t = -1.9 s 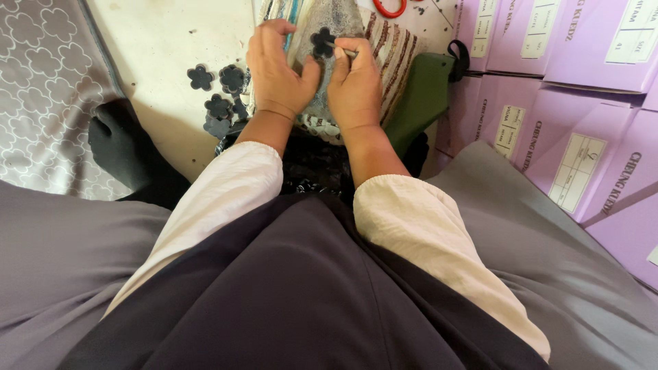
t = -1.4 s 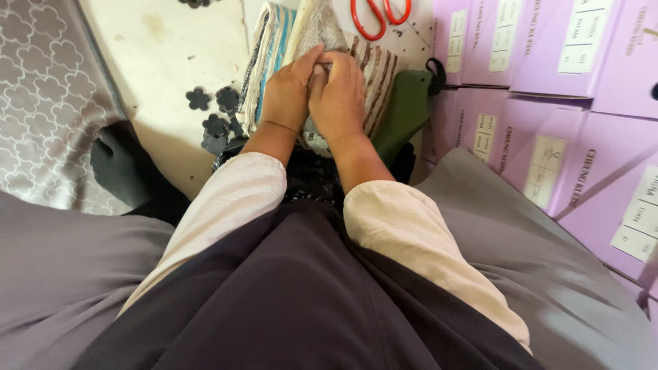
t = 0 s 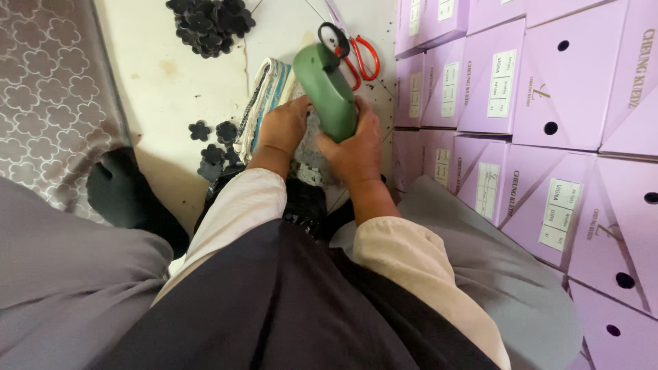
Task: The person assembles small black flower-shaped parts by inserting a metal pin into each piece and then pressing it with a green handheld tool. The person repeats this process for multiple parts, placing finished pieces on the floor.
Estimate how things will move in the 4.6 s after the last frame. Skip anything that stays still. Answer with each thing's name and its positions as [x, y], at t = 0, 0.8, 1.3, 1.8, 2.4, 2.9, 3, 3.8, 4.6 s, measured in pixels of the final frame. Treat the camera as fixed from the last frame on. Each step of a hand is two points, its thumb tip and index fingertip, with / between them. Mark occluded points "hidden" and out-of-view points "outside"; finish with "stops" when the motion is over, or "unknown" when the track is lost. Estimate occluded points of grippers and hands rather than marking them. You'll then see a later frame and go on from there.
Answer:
green plastic shoe last: [328, 98] [332, 106] [331, 107] [329, 107] [336, 116] [378, 142] [377, 140] [373, 146] [373, 146]
metal punch pin: hidden hidden hidden hidden hidden [292, 89] [294, 91] [375, 92] [347, 92]
black flower-shaped piece: hidden hidden hidden hidden hidden [307, 103] [307, 104] [355, 75] [338, 70]
left hand: [305, 108]/[308, 102] [306, 107]/[311, 101] [306, 108]/[310, 102] [305, 107]/[309, 103] [305, 114]/[309, 111] [302, 99]/[300, 93] [303, 101]/[302, 95] [350, 85]/[337, 53] [335, 76]/[329, 69]
right hand: [321, 132]/[358, 93] [321, 140]/[357, 104] [322, 139]/[357, 109] [320, 143]/[355, 103] [325, 150]/[360, 121] [356, 152]/[392, 149] [355, 154]/[390, 152] [373, 93]/[375, 85] [360, 100]/[345, 117]

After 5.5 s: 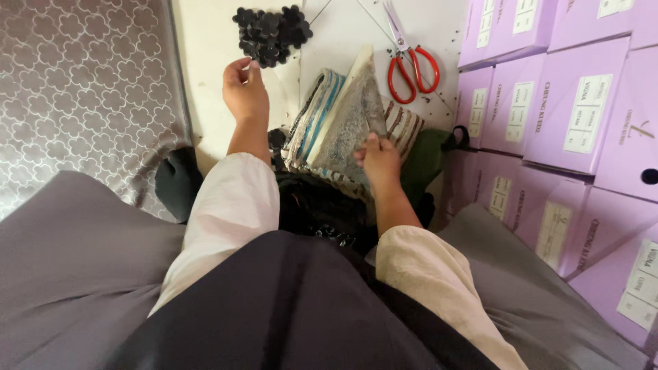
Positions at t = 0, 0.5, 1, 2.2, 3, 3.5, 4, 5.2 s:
metal punch pin: [369, 127] [367, 138] [366, 138] [365, 139] [384, 136] [377, 123] [362, 125] [360, 126]
black flower-shaped piece: [276, 138] [276, 138] [276, 138] [257, 147] [349, 131] [349, 118] stops
left hand: [255, 58]/[250, 56] [285, 144]/[282, 130] [255, 131]/[251, 130] [251, 147]/[245, 139] [351, 136]/[351, 117] [341, 122]/[325, 94] [343, 119]/[318, 94] [343, 119]/[318, 91]
right hand: [372, 132]/[363, 142] [364, 146]/[364, 152] [361, 148]/[363, 153] [361, 151]/[364, 153] [379, 136]/[388, 126] [384, 125]/[382, 118] [365, 127]/[365, 121] [362, 128]/[362, 122]

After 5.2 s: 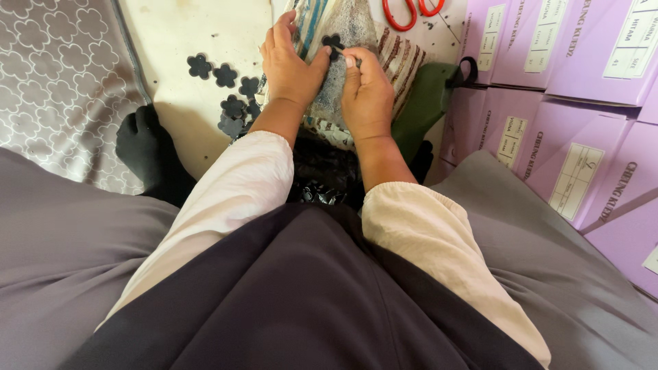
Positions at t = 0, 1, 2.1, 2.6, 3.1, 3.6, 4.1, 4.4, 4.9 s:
green plastic shoe last: [424, 103] [424, 103] [433, 98] [426, 94] [366, 52] [360, 64] [364, 57] [434, 22] [417, 22]
metal punch pin: [347, 56] hidden hidden [345, 40] hidden hidden hidden [338, 42] [339, 42]
left hand: [326, 49]/[291, 10] [343, 51]/[343, 24] [351, 53]/[349, 44] [352, 36]/[352, 27] [344, 42]/[345, 33] [334, 43]/[332, 45] [336, 42]/[336, 40] stops
right hand: [349, 58]/[348, 50] [346, 48]/[346, 42] [413, 102]/[442, 116] [399, 106]/[441, 112] [346, 98]/[390, 63] [338, 105]/[387, 67] [343, 104]/[393, 69] [355, 77]/[395, 43] [346, 78]/[375, 56]

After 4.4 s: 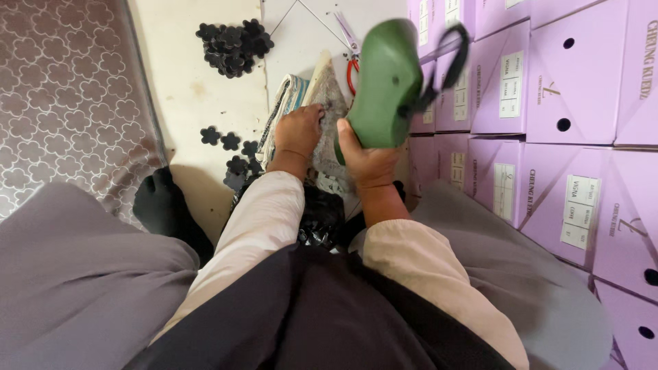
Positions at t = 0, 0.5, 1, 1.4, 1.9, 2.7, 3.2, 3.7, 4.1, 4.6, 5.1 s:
green plastic shoe last: [383, 92] [373, 93] [385, 87] [360, 86] [381, 128] [396, 154] stops
metal punch pin: [321, 110] [321, 110] [322, 110] [324, 109] [323, 107] [324, 110] [326, 95] [324, 91] [325, 86] [312, 86] [342, 79]
black flower-shaped piece: hidden hidden hidden hidden hidden [315, 113] [316, 79] [311, 73] [318, 64] [299, 56] [269, 45]
left hand: [320, 109]/[319, 109] [322, 110]/[320, 107] [320, 111]/[320, 110] [321, 112]/[322, 109] [322, 112]/[320, 106] [308, 128]/[300, 112] [313, 88]/[308, 79] [305, 81]/[303, 77] [309, 73]/[309, 67] [296, 63]/[289, 56] [271, 52]/[268, 47]
right hand: [336, 129]/[360, 106] [330, 129]/[348, 114] [340, 121]/[363, 101] [339, 125]/[377, 101] [362, 145]/[393, 139] [318, 112]/[319, 103] [331, 105]/[331, 98] [329, 100]/[328, 99] [334, 93]/[322, 104] [322, 94]/[312, 102] [340, 96]/[337, 95]

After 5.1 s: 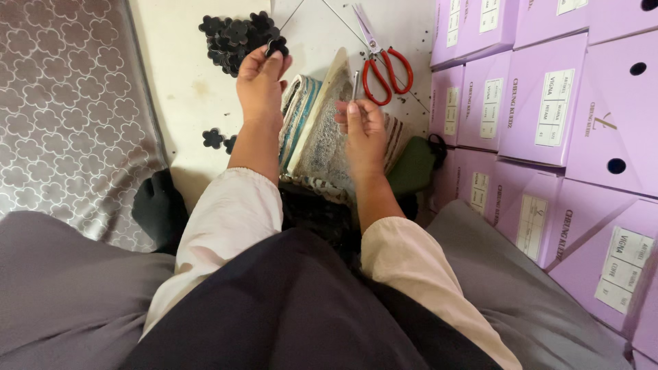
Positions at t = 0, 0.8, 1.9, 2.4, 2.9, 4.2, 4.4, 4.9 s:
metal punch pin: [356, 88] [373, 89] [369, 117] [369, 127] [361, 128] [364, 124] [365, 123] [345, 129]
black flower-shaped piece: [213, 138] [213, 138] [213, 138] [220, 132] [323, 131] [338, 134] [335, 134] [326, 128]
left hand: [277, 55]/[274, 49] [245, 149]/[216, 133] [231, 146]/[224, 138] [228, 135]/[217, 131] [323, 133]/[323, 121] [330, 139]/[327, 140] [330, 135]/[327, 130] [316, 133]/[292, 102]
right hand: [352, 108]/[349, 106] [367, 105]/[368, 101] [367, 124]/[373, 126] [367, 135]/[373, 136] [356, 127]/[361, 119] [377, 127]/[374, 124] [376, 126]/[372, 122] [354, 129]/[352, 128]

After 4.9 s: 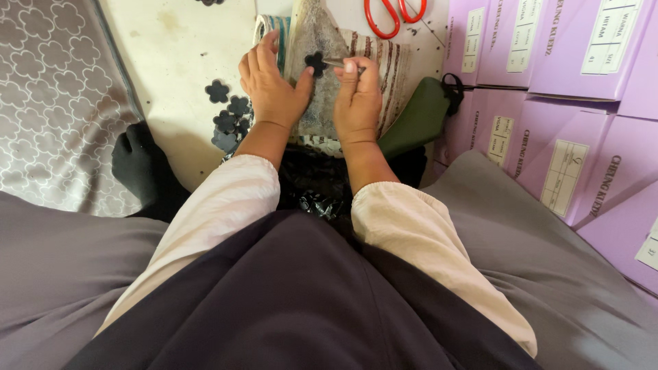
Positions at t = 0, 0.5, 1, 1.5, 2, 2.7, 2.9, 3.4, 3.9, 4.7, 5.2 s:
green plastic shoe last: [417, 115] [417, 115] [417, 115] [417, 115] [417, 115] [417, 105] [419, 103] [387, 27] [339, 53] [330, 61] [331, 59]
metal punch pin: [340, 64] [331, 67] [327, 67] [325, 67] [326, 63] [324, 61] [325, 58] [320, 62] stops
left hand: [307, 72]/[274, 31] [310, 70]/[269, 32] [289, 74]/[264, 38] [319, 74]/[317, 52] [319, 67]/[319, 62] [321, 65]/[318, 60] [321, 65]/[318, 61] [319, 65]/[317, 62] [314, 63]/[313, 59] [314, 64]/[315, 63] [312, 68]/[313, 67]
right hand: [350, 63]/[349, 63] [337, 69]/[338, 66] [329, 65]/[333, 63] [320, 66]/[322, 63] [318, 65]/[324, 56] [385, 119]/[423, 129] [384, 120]/[426, 127] [347, 85]/[419, 34] [326, 110]/[375, 53] [316, 112]/[363, 53] [321, 108]/[368, 52]

